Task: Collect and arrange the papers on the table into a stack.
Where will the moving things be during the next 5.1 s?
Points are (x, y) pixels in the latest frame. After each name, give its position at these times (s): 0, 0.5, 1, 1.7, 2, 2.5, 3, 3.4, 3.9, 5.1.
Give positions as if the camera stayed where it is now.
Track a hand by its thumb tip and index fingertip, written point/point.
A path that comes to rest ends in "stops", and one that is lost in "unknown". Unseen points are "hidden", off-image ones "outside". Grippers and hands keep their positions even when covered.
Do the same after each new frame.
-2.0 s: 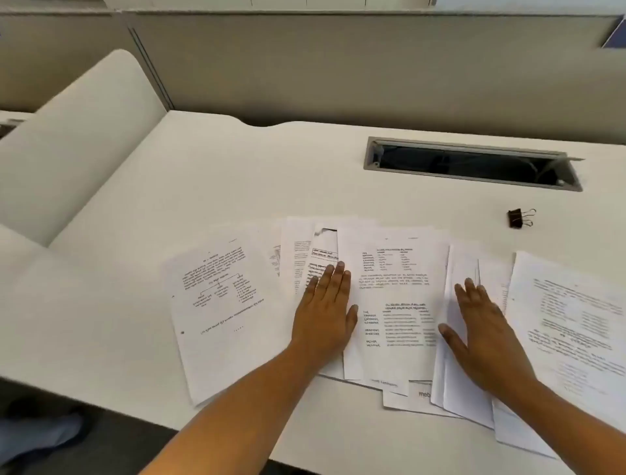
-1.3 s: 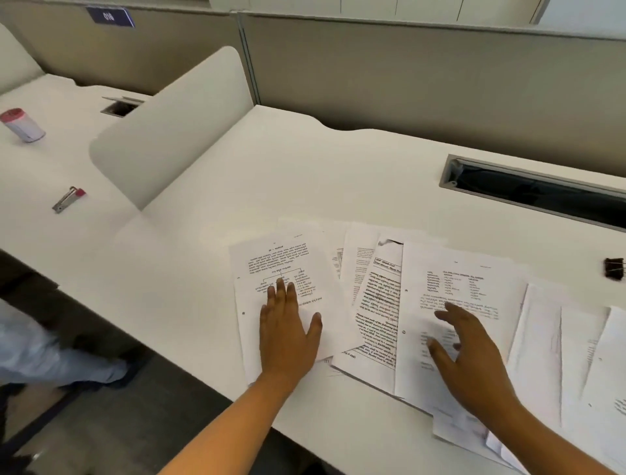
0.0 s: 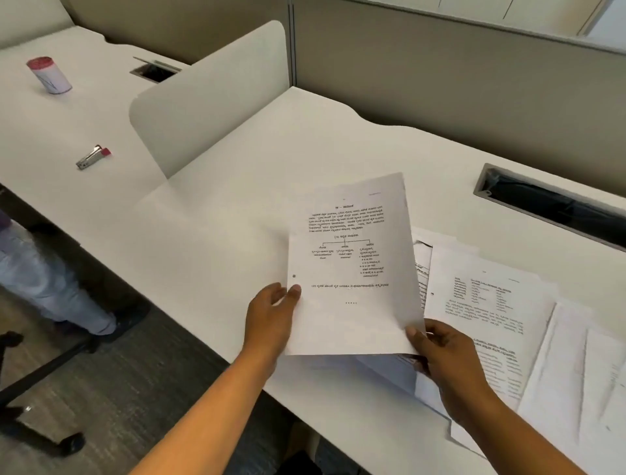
printed sheet with tree diagram: (350, 269) (460, 301) (473, 333) (481, 348) (486, 332) (490, 324) hidden hidden hidden hidden
printed sheet with centered lists and bold heading: outside outside outside outside outside outside outside outside outside (569, 350)
left hand: (295, 287)/(291, 284) (400, 302)/(405, 299) (428, 331)/(432, 332) (435, 344)/(441, 342) (439, 331)/(443, 330) (481, 345)/(489, 348) (501, 341)/(520, 352) (502, 341)/(520, 351) (489, 330)/(497, 339) (441, 326)/(449, 330)
right hand: (408, 328)/(405, 321) (557, 416)/(547, 406) outside outside outside outside outside outside outside outside

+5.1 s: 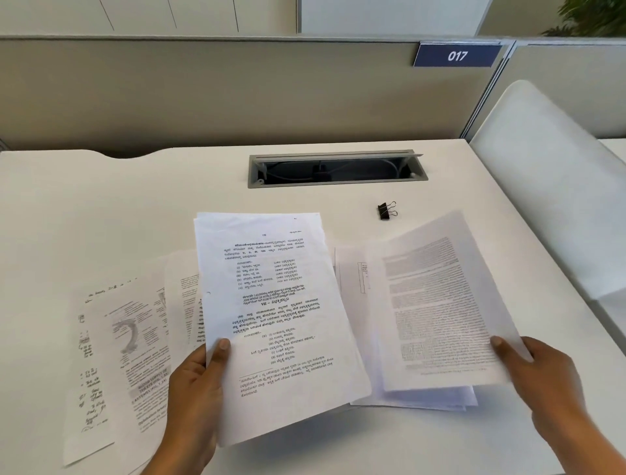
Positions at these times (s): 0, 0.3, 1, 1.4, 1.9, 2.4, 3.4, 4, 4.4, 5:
sheet of dense printed text: (442, 306) (427, 281) (302, 317) (301, 307) (289, 308) (286, 313) (279, 309) hidden hidden hidden
sheet with boxed text: (367, 328) (367, 328) (367, 328) (367, 328) (367, 328) (402, 328) (423, 271) (324, 306) (317, 297) (295, 310)
left hand: (226, 341)/(238, 339) (229, 338)/(242, 338) (243, 321)/(267, 318) (263, 330)/(272, 319) (234, 330)/(247, 323) (231, 336)/(241, 329) (227, 338)/(239, 331) (257, 334)/(272, 327) (258, 331)/(265, 318) (237, 340)/(247, 330)
right hand: (493, 338)/(493, 349) (488, 324)/(481, 332) (389, 342)/(377, 330) (382, 350)/(387, 326) (434, 358)/(476, 369) (425, 374)/(464, 372) (471, 326)/(457, 324) (391, 341)/(373, 328) (386, 339)/(380, 322) (405, 364)/(452, 363)

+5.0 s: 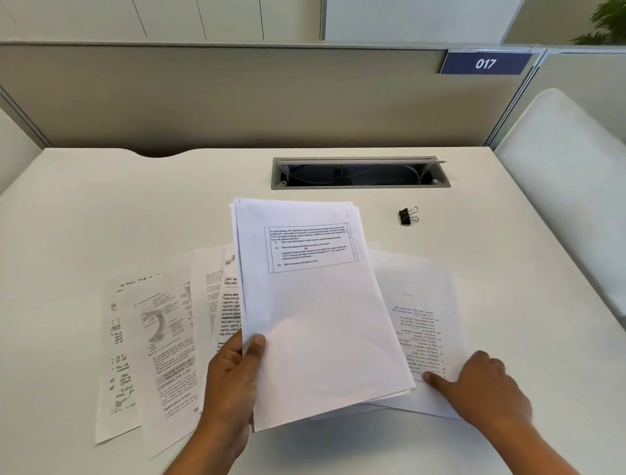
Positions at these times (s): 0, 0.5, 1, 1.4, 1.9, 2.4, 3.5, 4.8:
sheet with boxed text: (318, 309) (297, 309) (278, 311) (256, 302) hidden hidden hidden hidden
sheet with short numbered list: (419, 333) (416, 328) (457, 266) (349, 301) (349, 282) (334, 291) (333, 303) (266, 320)
blank white sheet: hidden hidden (406, 386) (406, 386) (406, 386) (406, 386) (406, 386) (406, 331)
left hand: (262, 335)/(271, 325) (240, 338)/(249, 327) (224, 339)/(233, 329) (263, 336)/(275, 323) (277, 321)/(282, 300) (289, 279)/(286, 263) (288, 314)/(290, 308) (232, 339)/(235, 326)
right hand: (424, 369)/(473, 372) (461, 359)/(459, 359) (494, 311)/(485, 318) (411, 333)/(403, 326) (395, 327)/(391, 308) (367, 265)/(372, 256) (379, 297)/(367, 299) (431, 380)/(459, 375)

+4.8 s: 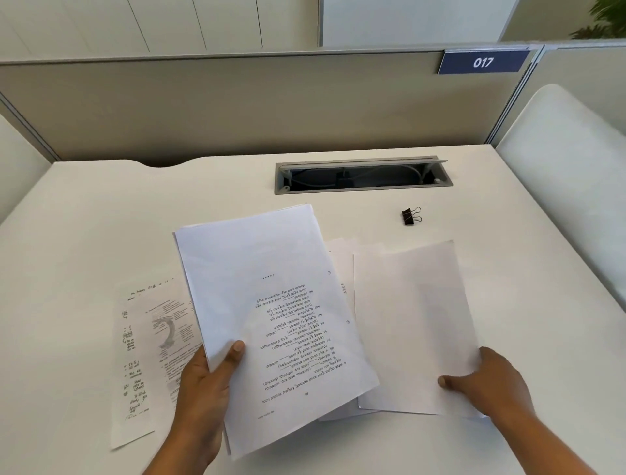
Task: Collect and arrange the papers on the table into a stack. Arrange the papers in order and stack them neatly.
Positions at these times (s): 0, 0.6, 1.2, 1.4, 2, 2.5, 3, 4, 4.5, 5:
sheet with short numbered list: (274, 323) (267, 322) (243, 295) (239, 293) hidden hidden hidden hidden hidden hidden
blank white sheet: (413, 331) (463, 280) (330, 308) (322, 308) (322, 285) (333, 303) (319, 308) (307, 347) (303, 345) (295, 344)
sheet with anatomy diagrams: (174, 343) (174, 343) (174, 343) (174, 343) (174, 343) (174, 343) (174, 343) (170, 360) (173, 359) (115, 310)
left hand: (241, 343)/(244, 330) (224, 335)/(228, 320) (257, 318)/(266, 312) (253, 315)/(270, 309) (292, 304)/(293, 297) (309, 322)/(297, 313) (295, 306)/(287, 294) (174, 375)/(142, 392) (183, 382)/(189, 375) (75, 350)/(84, 334)
right hand: (439, 379)/(467, 374) (511, 327)/(502, 320) (410, 321)/(391, 322) (398, 323)/(383, 326) (380, 278)/(371, 283) (375, 311)/(380, 318) (382, 322)/(378, 333) (353, 338)/(349, 336) (350, 341)/(348, 336) (339, 337)/(348, 339)

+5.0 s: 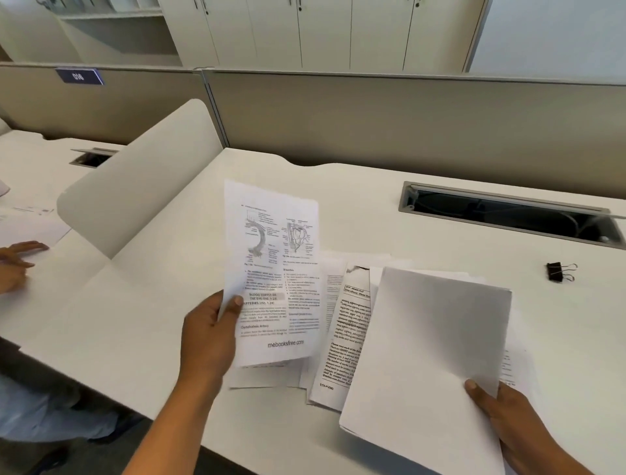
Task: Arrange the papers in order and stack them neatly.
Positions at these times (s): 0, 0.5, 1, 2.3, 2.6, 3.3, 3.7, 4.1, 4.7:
blank white sheet: (430, 364) (504, 326) (529, 326) hidden hidden hidden hidden hidden hidden
sheet with anatomy diagrams: (274, 276) (412, 341) (432, 353) (477, 348) (468, 352) (476, 355) (466, 351) hidden hidden
sheet of handwritten notes: (264, 375) (264, 375) (264, 375) (264, 375) (271, 318) (232, 261) (337, 255) (466, 331) (450, 340)
left hand: (239, 298)/(249, 288) (345, 346)/(357, 344) (375, 341)/(375, 332) (278, 361)/(237, 355) (253, 359)/(236, 346) (169, 308)/(167, 303) (258, 305)/(261, 299) (364, 352)/(371, 350) (395, 339)/(397, 330)
right hand: (457, 375)/(458, 381) (469, 378)/(460, 376) (493, 373)/(474, 372) (566, 222)/(558, 232) (520, 306)/(516, 305) (511, 382)/(510, 373) (503, 378)/(496, 368) (494, 378)/(485, 360) (507, 354)/(491, 363)

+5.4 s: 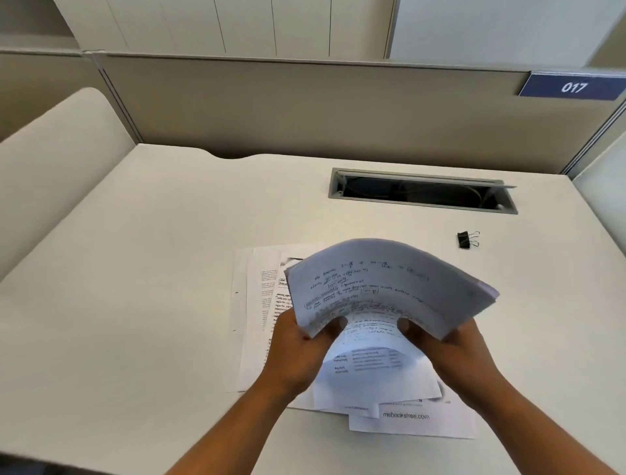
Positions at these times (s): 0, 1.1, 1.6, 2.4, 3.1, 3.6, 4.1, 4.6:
sheet of handwritten notes: (377, 304) (284, 313) (285, 337) (259, 317) (283, 305) (317, 275) hidden hidden
printed sheet with two tables: hidden (391, 328) (381, 333) (445, 286) (375, 317) (399, 324) (392, 319) (391, 313)
left hand: (341, 317)/(338, 295) (266, 338)/(264, 328) (255, 348)/(259, 343) (224, 323)/(231, 315) (292, 318)/(309, 310) (330, 324)/(332, 312) (338, 341)/(339, 321) (343, 321)/(343, 305)
right hand: (401, 320)/(401, 298) (440, 356)/(455, 356) (391, 381)/(435, 371) (480, 364)/(474, 369) (436, 357)/(432, 345) (443, 320)/(422, 317) (470, 304)/(432, 307) (472, 309)/(422, 323)

